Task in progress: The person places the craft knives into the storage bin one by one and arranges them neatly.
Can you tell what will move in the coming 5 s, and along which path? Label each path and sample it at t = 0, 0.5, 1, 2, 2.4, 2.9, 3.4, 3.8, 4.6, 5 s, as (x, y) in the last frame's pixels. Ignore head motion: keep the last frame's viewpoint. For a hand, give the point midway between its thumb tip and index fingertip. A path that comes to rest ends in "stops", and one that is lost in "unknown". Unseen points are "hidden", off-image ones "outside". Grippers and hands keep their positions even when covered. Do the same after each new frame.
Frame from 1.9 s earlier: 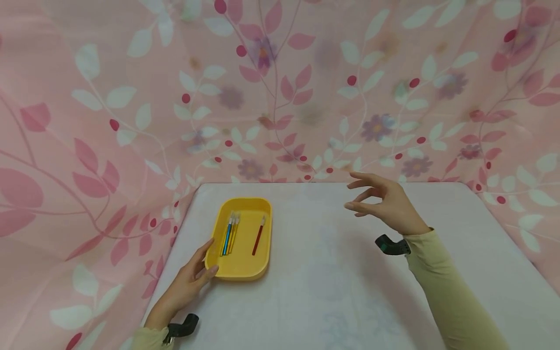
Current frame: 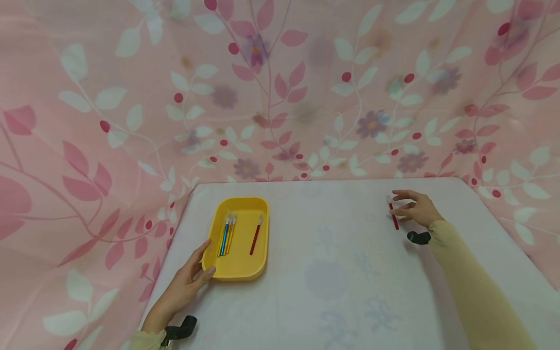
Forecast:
red craft knife with clear cap: (393, 213) (393, 213) (393, 213) (391, 213) (391, 213) (391, 215) (380, 209) (364, 208) (310, 207) (286, 210)
right hand: (392, 202) (388, 203) (385, 204) (383, 205) (384, 204) (385, 205) (374, 199) (357, 197) (303, 196) (279, 197)

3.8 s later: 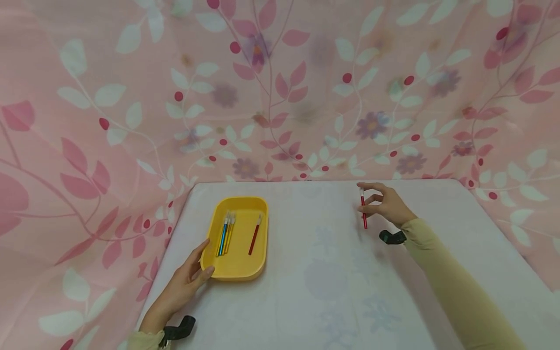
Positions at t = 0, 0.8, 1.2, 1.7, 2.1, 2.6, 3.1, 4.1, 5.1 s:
red craft knife with clear cap: (364, 208) (310, 207) (286, 210) (264, 216) (245, 217) (237, 221) (233, 229) (230, 233) (230, 235)
right hand: (357, 198) (303, 196) (279, 197) (257, 203) (239, 206) (232, 210) (228, 218) (225, 222) (224, 222)

